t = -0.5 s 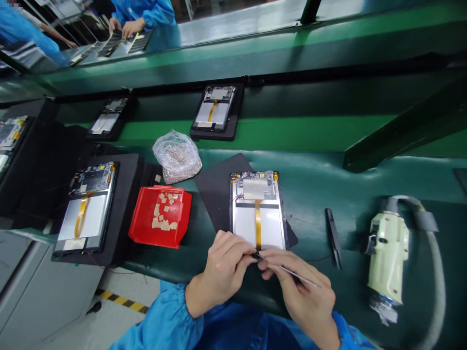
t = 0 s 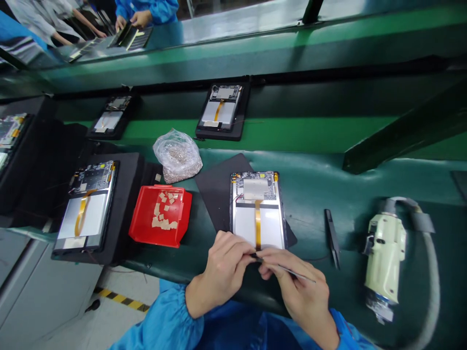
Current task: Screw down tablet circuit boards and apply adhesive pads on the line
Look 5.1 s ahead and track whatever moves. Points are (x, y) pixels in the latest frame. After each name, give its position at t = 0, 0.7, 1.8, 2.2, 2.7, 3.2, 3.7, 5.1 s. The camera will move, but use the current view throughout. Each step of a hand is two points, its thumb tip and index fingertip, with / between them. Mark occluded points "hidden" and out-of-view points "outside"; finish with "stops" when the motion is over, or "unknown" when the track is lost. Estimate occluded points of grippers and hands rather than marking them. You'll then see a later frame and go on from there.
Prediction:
silver metal tweezers: (290, 271) (287, 292) (291, 287) (288, 285) (289, 277) (285, 261) (290, 269) (279, 289)
left hand: (249, 251)/(255, 256) (251, 252)/(256, 254) (255, 252)/(253, 255) (254, 252)/(252, 255) (253, 251)/(251, 256) (251, 251)/(254, 256) (255, 251)/(253, 256) (256, 264)/(256, 266)
right hand: (272, 263)/(264, 266) (270, 272)/(264, 265) (268, 269)/(267, 268) (267, 270)/(265, 266) (269, 267)/(265, 263) (267, 256)/(261, 258) (273, 259)/(265, 261) (278, 277)/(264, 272)

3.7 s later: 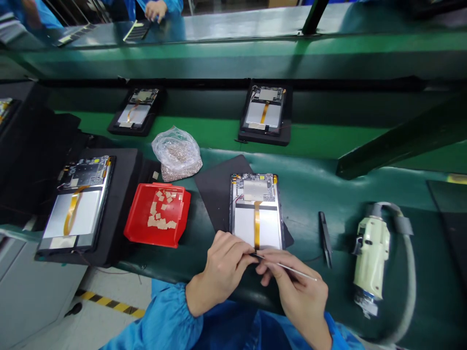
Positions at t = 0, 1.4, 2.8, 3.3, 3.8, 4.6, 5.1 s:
open tablet with orange ribbon cable: (256, 213) (256, 213) (256, 213) (256, 213) (256, 215) (257, 230) (266, 227)
thin black foam mat: (239, 204) (239, 204) (239, 204) (239, 204) (238, 204) (234, 223) (236, 211)
silver metal tweezers: (289, 268) (278, 288) (374, 283) (339, 244) hidden hidden hidden
left hand: (254, 251)/(252, 256) (255, 264)/(255, 266) (247, 264)/(255, 266) (225, 256)/(229, 252) (226, 252)/(217, 230) (239, 282)/(222, 234) (232, 300)/(211, 235)
right hand: (272, 259)/(264, 261) (276, 277)/(263, 271) (365, 270)/(354, 281) (325, 238)/(316, 231) (278, 259)/(283, 225) (276, 288)/(266, 283) (283, 316)/(271, 309)

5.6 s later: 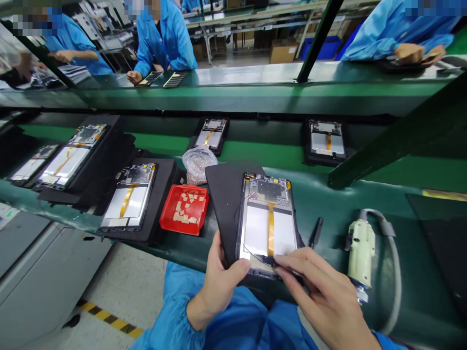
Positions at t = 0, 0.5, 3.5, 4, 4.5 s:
left hand: (248, 257)/(232, 225) (248, 257)/(234, 225) (256, 232)/(257, 237) (320, 152)/(308, 153) unknown

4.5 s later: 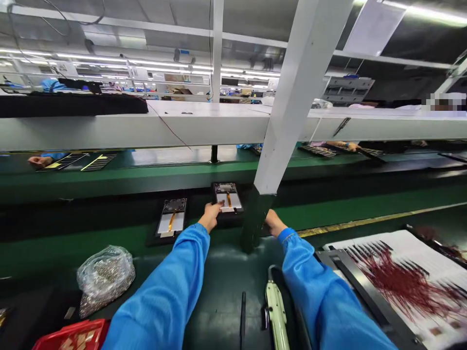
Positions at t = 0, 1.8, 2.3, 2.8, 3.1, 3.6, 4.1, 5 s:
open tablet with orange ribbon cable: hidden (172, 337) (177, 338) (178, 338) (176, 338) (186, 332) (172, 337) (172, 337)
black foam mat: hidden (177, 343) (183, 348) (184, 347) (182, 346) (193, 338) (178, 341) (178, 341)
black tweezers: (243, 321) (244, 309) hidden hidden hidden hidden hidden hidden
right hand: (255, 208)/(255, 209) (239, 307)/(239, 293) unknown

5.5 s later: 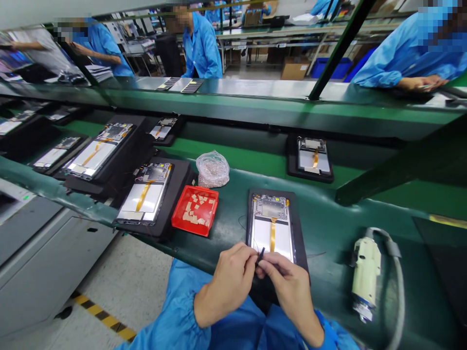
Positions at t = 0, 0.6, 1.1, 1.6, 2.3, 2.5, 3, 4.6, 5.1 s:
open tablet with orange ribbon cable: (314, 156) (314, 156) (314, 156) (314, 156) (314, 156) (314, 156) (314, 156) hidden (359, 154)
black foam mat: (310, 158) (310, 158) (310, 158) (310, 158) (310, 158) (310, 158) (310, 158) hidden (349, 157)
small black wired component: (260, 256) (281, 253) (278, 264) (276, 263) (275, 263) (274, 264) (274, 264) hidden hidden
left hand: (252, 256)/(259, 264) (199, 213)/(197, 219) (209, 237)/(218, 235) (229, 262)/(241, 261) (253, 284)/(265, 270) (254, 287)/(265, 271) (256, 285)/(266, 272) (319, 178)/(317, 176) (337, 158)/(324, 160)
right hand: (260, 259)/(259, 267) (290, 259)/(289, 258) (286, 278)/(277, 276) (285, 275)/(273, 272) (291, 282)/(277, 271) (299, 291)/(282, 273) (295, 291)/(277, 271) unknown

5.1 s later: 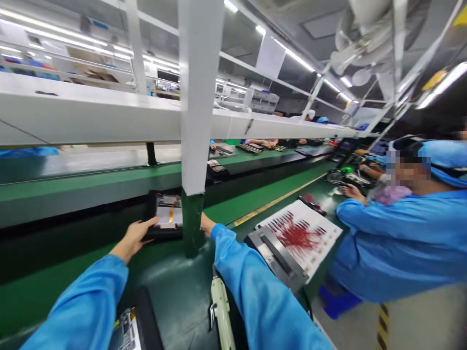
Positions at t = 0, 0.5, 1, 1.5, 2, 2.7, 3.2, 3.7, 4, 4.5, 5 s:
open tablet with orange ribbon cable: (169, 212) (149, 270) outside outside outside stops
black foam mat: (165, 217) (144, 277) outside outside outside stops

